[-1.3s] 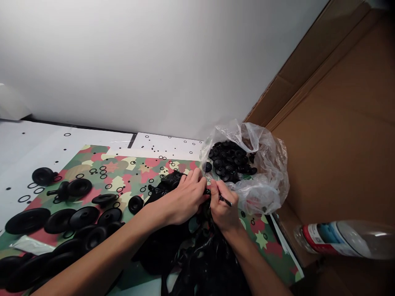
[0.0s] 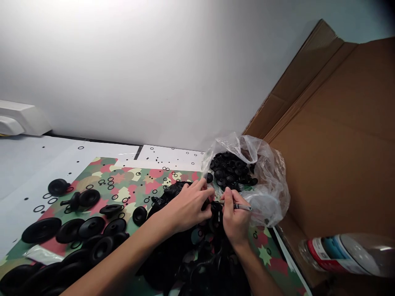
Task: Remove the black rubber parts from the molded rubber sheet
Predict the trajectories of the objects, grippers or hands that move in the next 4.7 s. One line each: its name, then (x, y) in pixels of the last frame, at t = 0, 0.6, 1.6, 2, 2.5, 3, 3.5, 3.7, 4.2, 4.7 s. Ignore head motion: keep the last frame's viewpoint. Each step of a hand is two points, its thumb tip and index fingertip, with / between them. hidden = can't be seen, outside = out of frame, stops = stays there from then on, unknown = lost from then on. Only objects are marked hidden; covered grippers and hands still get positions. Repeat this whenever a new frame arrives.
metal tool with blue handle: (235, 205) (234, 208) (229, 200) (228, 200) (229, 203) (235, 201) (232, 212) (231, 208) (225, 209) (230, 203)
left hand: (208, 204)/(209, 205) (209, 211)/(210, 204) (204, 209)/(208, 203) (205, 211)/(209, 207) (203, 202)/(211, 207) (202, 197)/(207, 204) (207, 203)/(210, 209) (204, 206)/(208, 209) (205, 188)/(203, 190) (210, 192)/(212, 193)
right hand: (227, 189)/(223, 204) (224, 191)/(222, 211) (225, 183)/(219, 201) (224, 184)/(217, 202) (220, 189)/(217, 205) (230, 185)/(224, 202) (219, 197)/(214, 212) (221, 194)/(213, 213) (208, 198)/(210, 222) (227, 189)/(215, 205)

